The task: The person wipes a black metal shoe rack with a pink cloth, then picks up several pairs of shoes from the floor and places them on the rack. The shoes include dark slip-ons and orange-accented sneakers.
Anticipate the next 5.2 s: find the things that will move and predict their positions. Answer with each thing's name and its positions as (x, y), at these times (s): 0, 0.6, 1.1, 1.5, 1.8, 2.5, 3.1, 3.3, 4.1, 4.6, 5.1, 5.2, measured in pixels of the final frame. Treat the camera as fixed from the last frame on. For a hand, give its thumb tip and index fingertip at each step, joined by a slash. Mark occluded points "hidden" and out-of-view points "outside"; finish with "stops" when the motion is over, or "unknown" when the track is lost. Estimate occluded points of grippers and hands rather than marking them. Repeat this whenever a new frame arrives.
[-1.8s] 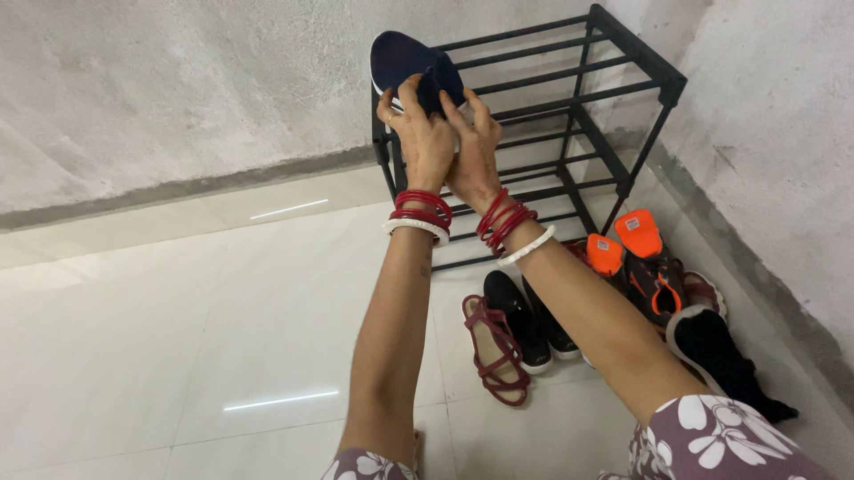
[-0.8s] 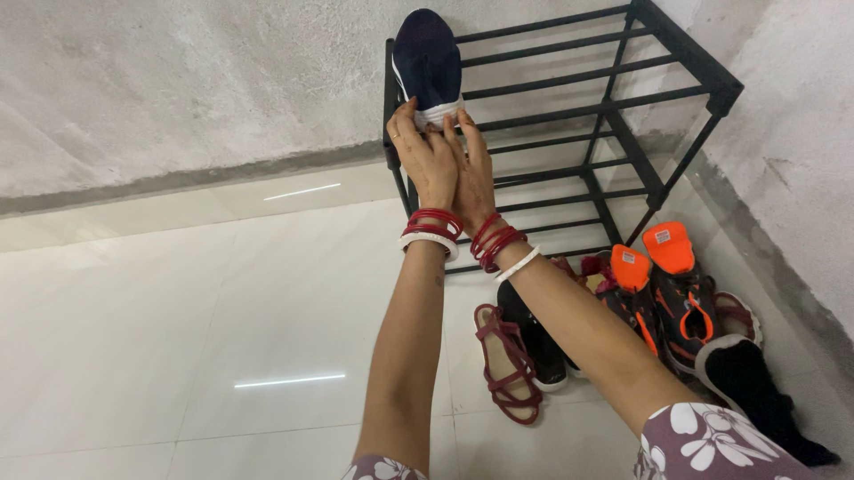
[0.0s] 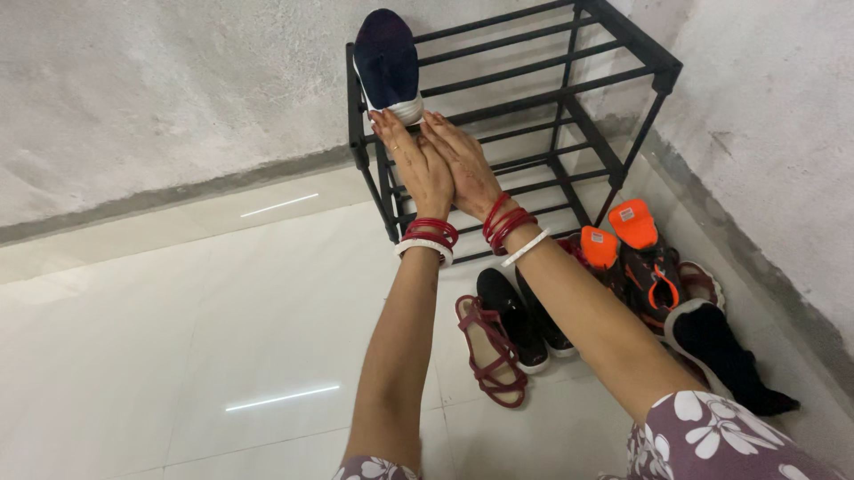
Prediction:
navy slip-on shoe: (722, 355) (722, 355) (722, 355) (722, 355) (722, 355) (722, 355) (726, 356) (724, 351) (669, 296) (631, 236) (611, 185) (610, 174)
left hand: (421, 135)/(384, 109) (479, 145)/(452, 118) (551, 164)/(532, 138) (614, 182)/(599, 152) (649, 205)/(640, 174) (696, 275)/(695, 261) (682, 309)/(683, 299) (681, 297)/(685, 290) (638, 235)/(643, 222) (640, 249)/(584, 206) (584, 207)/(568, 179) (579, 189)/(563, 160)
right hand: (426, 166)/(423, 123) (480, 169)/(477, 129) (557, 172)/(551, 139) (622, 187)/(619, 154) (662, 207)/(655, 173) (717, 280)/(697, 264) (712, 312)/(687, 293) (709, 301)/(686, 285) (662, 243)/(656, 235) (659, 193)/(656, 191) (647, 137)/(653, 114) (642, 136)/(665, 93)

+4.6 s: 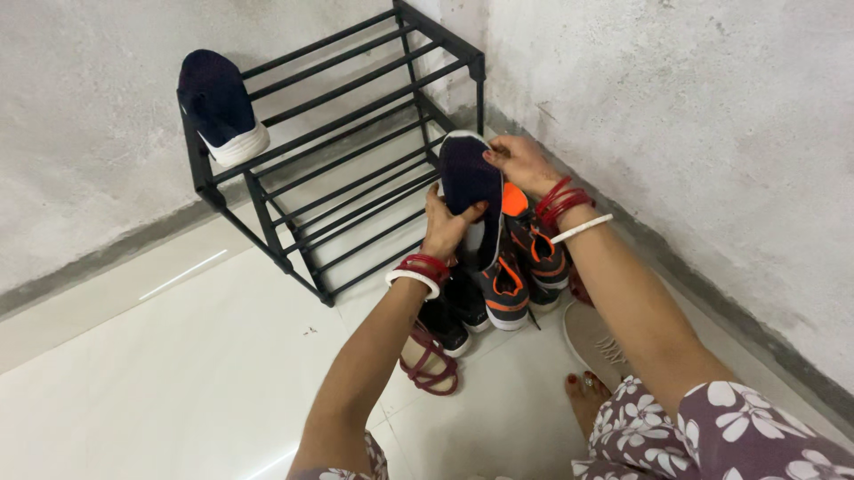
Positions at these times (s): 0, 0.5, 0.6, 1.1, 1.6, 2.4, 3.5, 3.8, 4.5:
navy slip-on shoe: (471, 195) (431, 159) (425, 150) (346, 79) (292, 80) (264, 90) (257, 81) (267, 89) (267, 89)
left hand: (484, 204)/(435, 182) (423, 180)/(406, 161) (412, 166)/(394, 146) (344, 103)/(328, 100) (294, 95)/(276, 102) (297, 123)/(256, 111) (321, 151)/(295, 125) (369, 154)/(343, 122) (466, 189)/(454, 162)
right hand: (483, 154)/(483, 153) (446, 109)/(447, 90) (440, 109)/(446, 71) (389, 130)/(392, 68) (350, 181)/(330, 99) (296, 126)/(302, 87) (319, 147)/(299, 120) (356, 138)/(349, 114) (465, 190)/(452, 173)

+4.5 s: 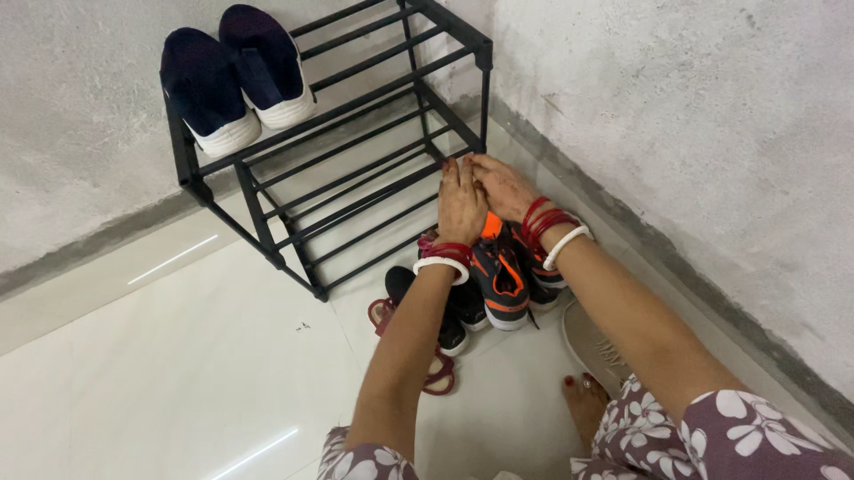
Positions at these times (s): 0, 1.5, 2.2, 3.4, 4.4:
gray and orange sneaker: (500, 271) (496, 235) (504, 203) (444, 107) (440, 87)
left hand: (478, 185)/(466, 155) (496, 234)/(479, 218) (491, 225)/(469, 189) (433, 143)/(407, 108) (439, 122)/(402, 93)
right hand: (477, 186)/(464, 167) (509, 231)/(489, 219) (521, 211)/(493, 187) (489, 128)/(472, 79) (471, 190)/(495, 76)

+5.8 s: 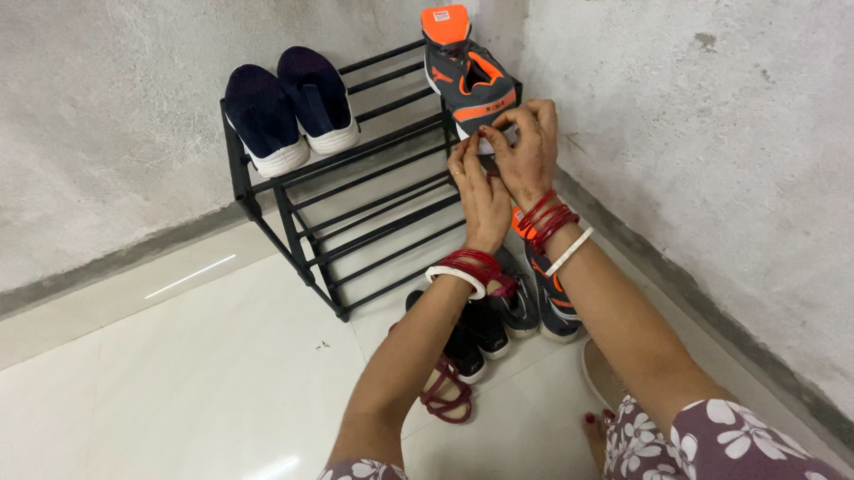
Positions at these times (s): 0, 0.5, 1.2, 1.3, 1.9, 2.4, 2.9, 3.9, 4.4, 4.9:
gray and orange sneaker: (468, 77) (465, 72) (444, 57) (444, 58) (441, 56) stops
left hand: (490, 176)/(475, 135) (491, 167)/(487, 118) (467, 169)/(470, 115) (466, 171)/(468, 115) (461, 170)/(458, 116) (461, 161)/(454, 107) (459, 150)/(452, 101) (474, 173)/(475, 121) (506, 190)/(509, 145) (519, 216)/(521, 176)
right hand: (482, 130)/(501, 124) (498, 117)/(507, 100) (470, 113)/(483, 77) (466, 126)/(464, 87) (462, 130)/(463, 88) (451, 129)/(461, 85) (446, 132)/(462, 86) (474, 165)/(483, 113) (512, 180)/(515, 140) (525, 210)/(527, 174)

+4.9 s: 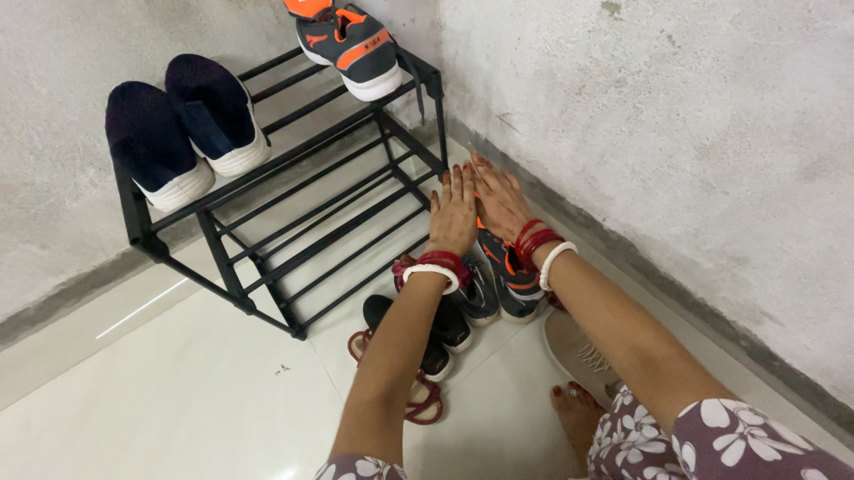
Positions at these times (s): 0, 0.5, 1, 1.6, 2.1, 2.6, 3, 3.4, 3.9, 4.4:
gray and orange sneaker: (510, 260) (510, 260) (504, 239) (504, 238) (505, 235) (504, 205) (503, 187) (499, 172) (501, 143) (507, 117)
left hand: (471, 207)/(465, 166) (498, 247)/(489, 204) (536, 283)/(507, 253) (532, 282)/(508, 259) (521, 261)/(517, 249) (501, 227)/(495, 209) (492, 226)/(485, 204) (483, 211)/(476, 189) (473, 197)/(475, 177) (470, 187)/(472, 167)
right hand: (475, 200)/(472, 163) (500, 239)/(491, 209) (513, 261)/(499, 246) (514, 262)/(503, 245) (526, 263)/(509, 237) (517, 249)/(497, 201) (516, 241)/(503, 197) (503, 237)/(493, 169) (493, 223)/(497, 155) (500, 210)/(503, 152)

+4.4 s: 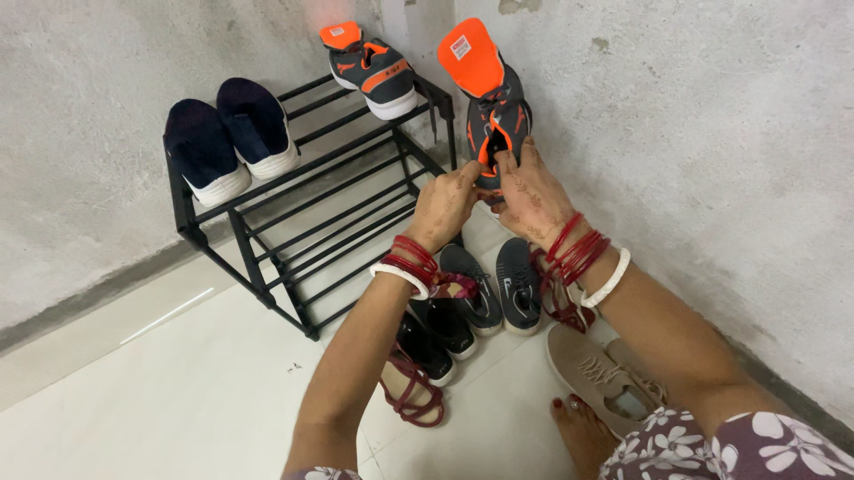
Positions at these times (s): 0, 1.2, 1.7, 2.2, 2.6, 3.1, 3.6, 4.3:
gray and orange sneaker: (495, 115) (425, 78) (360, 70) (316, 76) (307, 84) (297, 88) (307, 100) (314, 106)
left hand: (476, 189)/(478, 171) (431, 167)/(435, 144) (380, 157)/(379, 130) (356, 155)/(349, 135) (345, 155)/(340, 136) (334, 155)/(331, 130) (347, 141)/(315, 106) (353, 162)/(341, 151)
right hand: (502, 211)/(506, 159) (466, 177)/(449, 111) (413, 158)/(389, 90) (381, 159)/(352, 96) (369, 160)/(346, 103) (361, 157)/(343, 102) (362, 145)/(353, 93) (353, 149)/(362, 139)

